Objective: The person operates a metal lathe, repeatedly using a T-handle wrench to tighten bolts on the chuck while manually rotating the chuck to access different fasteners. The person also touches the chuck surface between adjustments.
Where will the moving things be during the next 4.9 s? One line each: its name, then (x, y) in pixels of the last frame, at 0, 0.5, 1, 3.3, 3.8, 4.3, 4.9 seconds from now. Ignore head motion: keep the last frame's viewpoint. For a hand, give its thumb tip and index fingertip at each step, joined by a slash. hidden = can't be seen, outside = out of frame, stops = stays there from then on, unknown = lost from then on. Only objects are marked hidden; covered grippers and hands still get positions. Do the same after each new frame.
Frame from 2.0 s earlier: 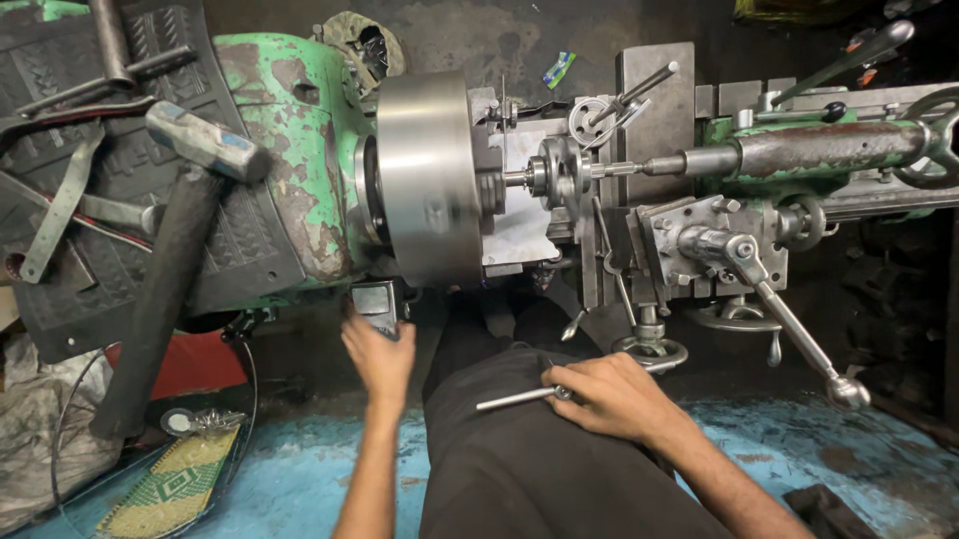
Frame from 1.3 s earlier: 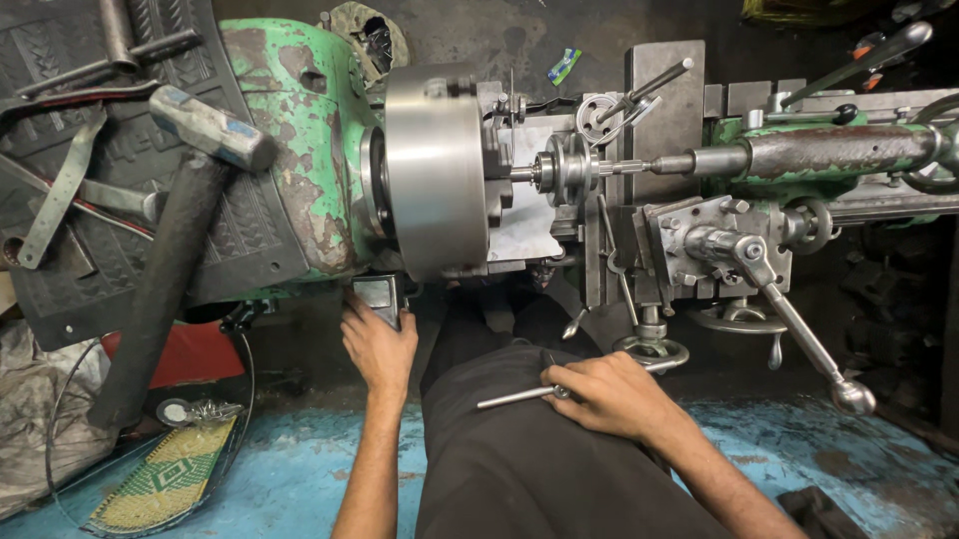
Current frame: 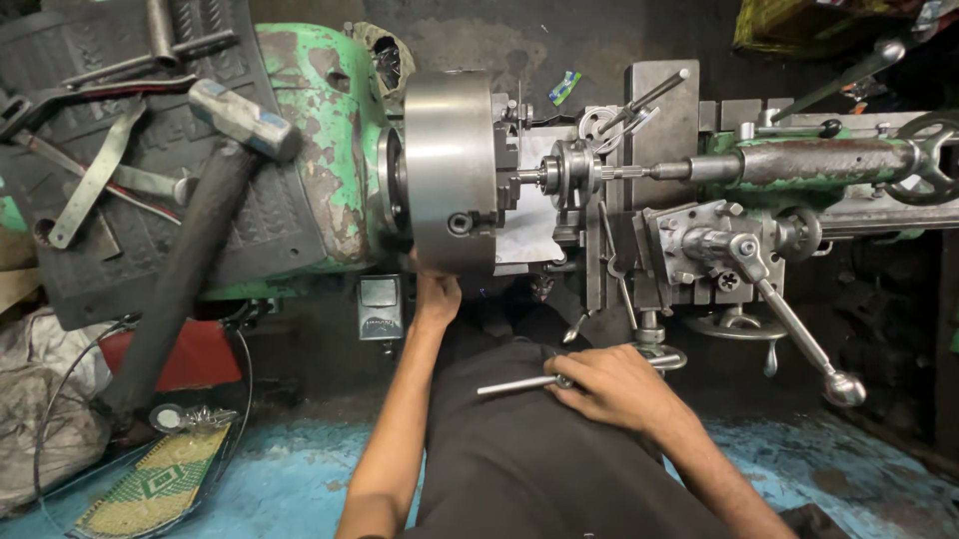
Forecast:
steel T-handle chuck wrench: (562, 379) (534, 351) (493, 303) hidden (470, 358) (458, 342) (467, 353)
round steel lathe chuck: (454, 174) (468, 170) (477, 156) (453, 168) stops
left hand: (450, 261)/(454, 242) (445, 268)/(425, 233) (444, 229)/(432, 220) unknown
right hand: (556, 393)/(554, 371) (552, 368)/(523, 341) (501, 329)/(478, 292) unknown

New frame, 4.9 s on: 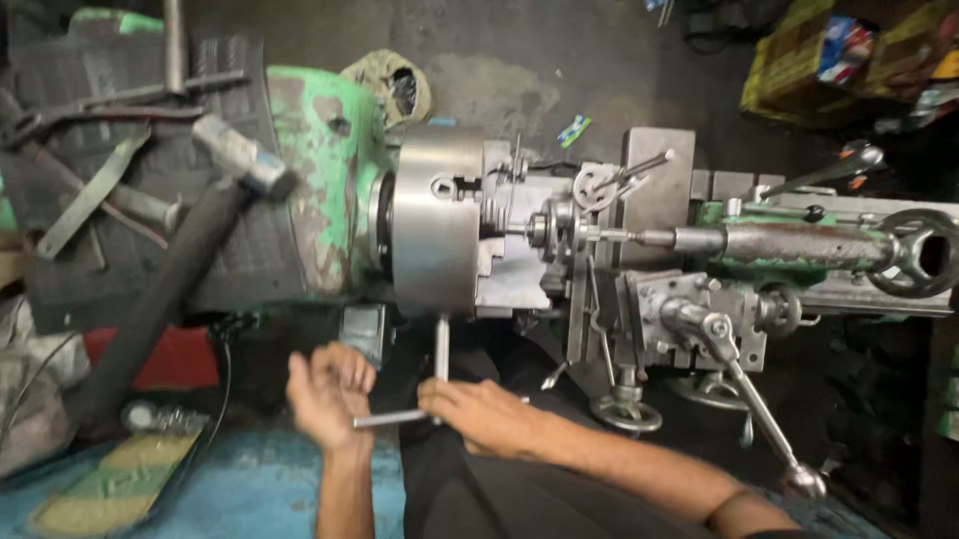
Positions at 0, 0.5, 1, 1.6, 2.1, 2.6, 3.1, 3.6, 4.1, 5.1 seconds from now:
steel T-handle chuck wrench: (441, 392) (439, 392) (467, 416) (492, 408) (507, 412) (506, 414) (520, 400) (539, 396) (551, 411) (549, 395)
left hand: (309, 359)/(348, 353) (391, 337)/(344, 324) (379, 344)/(330, 316) (388, 348)/(337, 325) (389, 346)/(349, 321) (390, 346)/(349, 321) (390, 345)/(348, 320) (419, 312)/(386, 280) (427, 130)/(379, 96) (426, 329)/(410, 322)
right hand: (460, 422)/(425, 405) (440, 435)/(425, 417) (463, 427)/(464, 423) (487, 419)/(482, 418) (498, 422)/(496, 420) (498, 423)/(497, 420) (516, 409)/(513, 405) (535, 406)/(535, 404) (542, 417)/(542, 415) (553, 405)/(547, 403)

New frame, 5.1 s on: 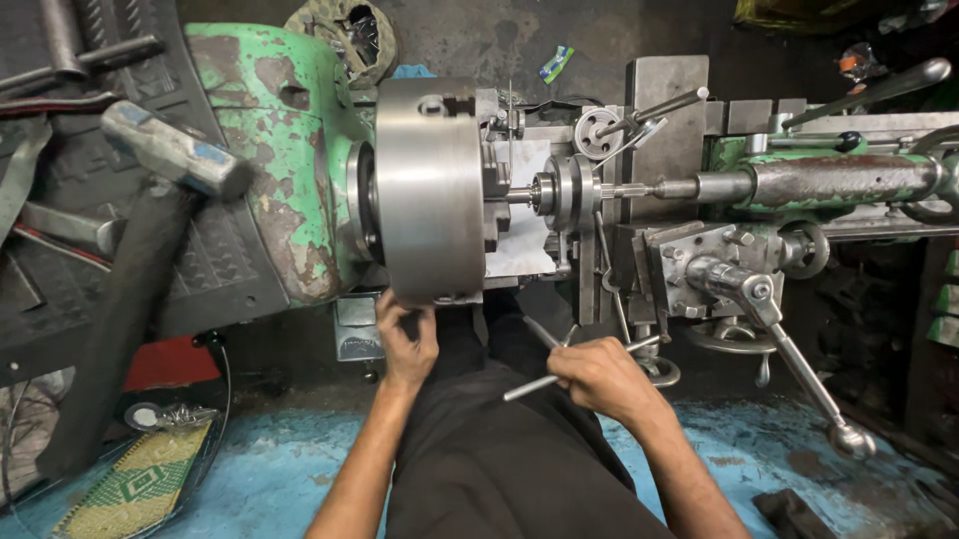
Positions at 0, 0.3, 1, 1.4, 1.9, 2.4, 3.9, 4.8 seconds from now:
steel T-handle chuck wrench: (566, 364) (569, 378) (431, 315) (470, 290) (495, 164) (497, 156) (517, 144) (502, 129)
round steel lathe chuck: (433, 192) (438, 191) (431, 279) stops
left hand: (427, 307)/(410, 302) (422, 309)/(399, 280) (415, 413)/(383, 397) (459, 258)/(432, 251) (492, 153)/(460, 126) (513, 147)/(479, 118) (526, 109)/(488, 100) (512, 83)/(481, 83)
right hand: (570, 373)/(565, 373) (569, 398)/(574, 397) (438, 348)/(426, 313) (510, 314)/(504, 279) outside/(557, 423) unknown

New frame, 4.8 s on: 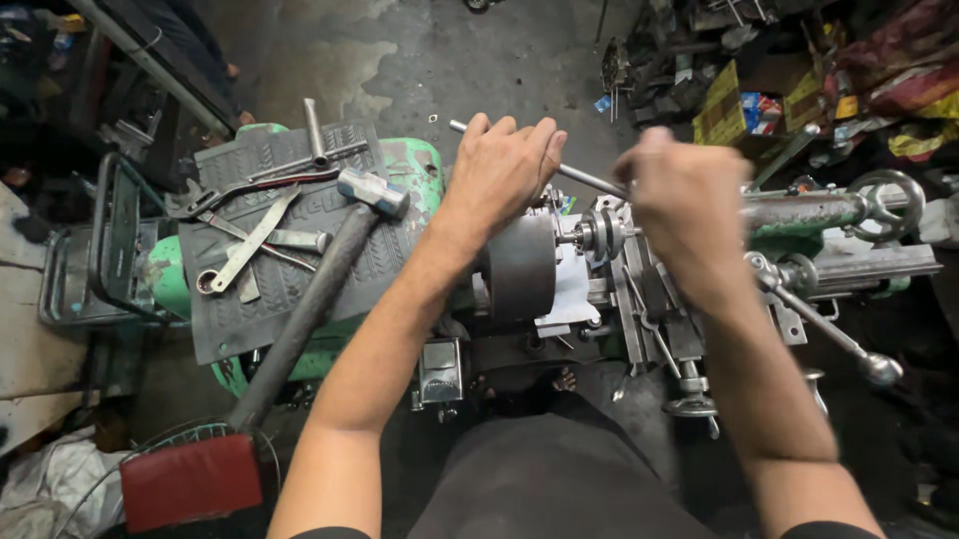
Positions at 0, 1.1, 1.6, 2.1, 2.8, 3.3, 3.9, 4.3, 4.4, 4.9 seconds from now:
steel T-handle chuck wrench: (557, 168) (564, 162) (566, 161) (552, 160) (554, 404) (564, 319) (582, 372) (542, 366) (536, 357) (532, 358)
round steel lathe chuck: (520, 265) (520, 265) (520, 265) (520, 265) (520, 265) (525, 242) (518, 234) stops
left hand: (563, 139)/(542, 147) (568, 127)/(547, 138) (564, 125)/(547, 132) (553, 131)/(530, 144) (536, 417)/(551, 383) (477, 320)/(476, 254) (495, 314)/(478, 284) (411, 359)/(441, 342) (394, 375)/(438, 362) (481, 406)/(498, 366)
right hand: (664, 155)/(641, 180) (632, 141)/(635, 184) (651, 90)/(652, 134) (569, 184)/(569, 159) (556, 425)/(529, 378) (588, 341)/(565, 313) (590, 379)/(577, 366) (554, 397)/(526, 360) (552, 391)/(524, 355) (597, 408)/(528, 373)

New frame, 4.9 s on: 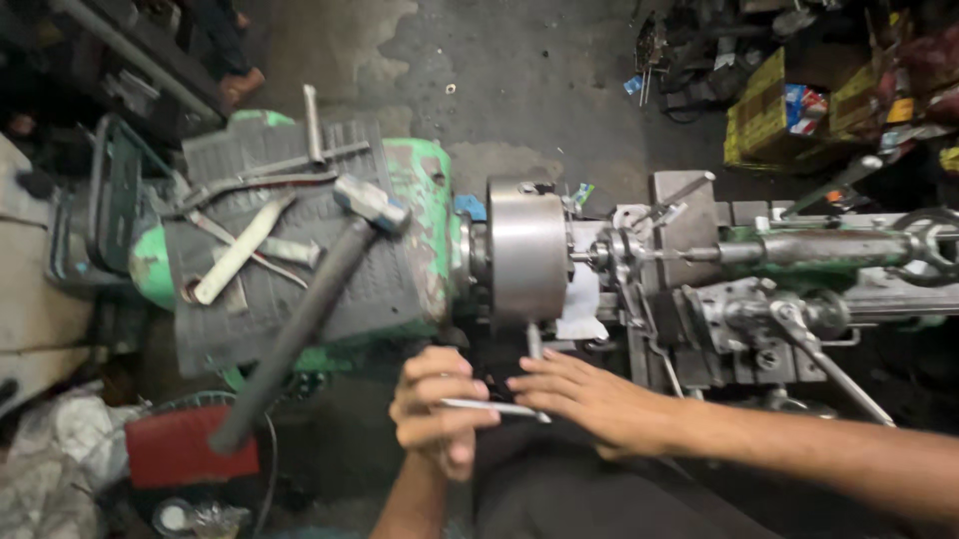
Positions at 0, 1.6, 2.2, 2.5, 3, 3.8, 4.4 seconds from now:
steel T-handle chuck wrench: (530, 392) (547, 432) (608, 433) (764, 429) outside (950, 410) (941, 405)
left hand: (471, 461)/(493, 409) (437, 494)/(404, 488) (427, 370)/(421, 375) (450, 387)/(408, 375) (414, 377)/(390, 377) (461, 388)/(434, 364) (477, 234)/(468, 191)
right hand: (594, 439)/(525, 399) (573, 489)/(534, 458) (620, 478)/(612, 467) outside (948, 453)/outside (936, 452)/(947, 445) (934, 447)/(947, 448)

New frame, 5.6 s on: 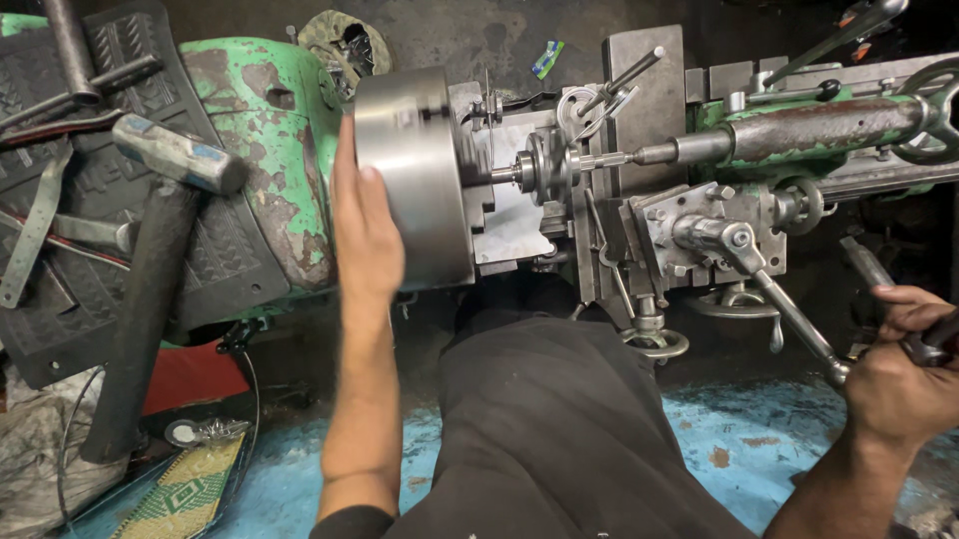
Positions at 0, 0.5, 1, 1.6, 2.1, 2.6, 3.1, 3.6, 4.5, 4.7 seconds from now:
steel T-handle chuck wrench: (892, 299) (887, 299) (885, 292) (883, 293) (867, 283) (723, 204) (467, 106) (410, 143) (505, 92) (506, 97)
round steel lathe chuck: (420, 177) (419, 180) (418, 179) (418, 181) (426, 162) (445, 161) (443, 152) (445, 164) (443, 232) (443, 232)
left hand: (364, 168)/(349, 123) (427, 296)/(401, 274) (375, 151)/(337, 97) (425, 291)/(387, 268) (401, 176)/(370, 149) (430, 239)/(414, 238) (438, 234)/(420, 203) (443, 237)/(425, 212) (489, 114)/(454, 74) (477, 123)/(446, 84)
right hand: (882, 331)/(893, 336) (880, 335)/(894, 336) (880, 335)/(894, 334) (881, 335)/(892, 337) (868, 293)/(857, 299) (723, 216)/(716, 217) (509, 147)/(485, 136) (450, 174)/(427, 168) (544, 106)/(550, 75) (542, 117)/(559, 90)

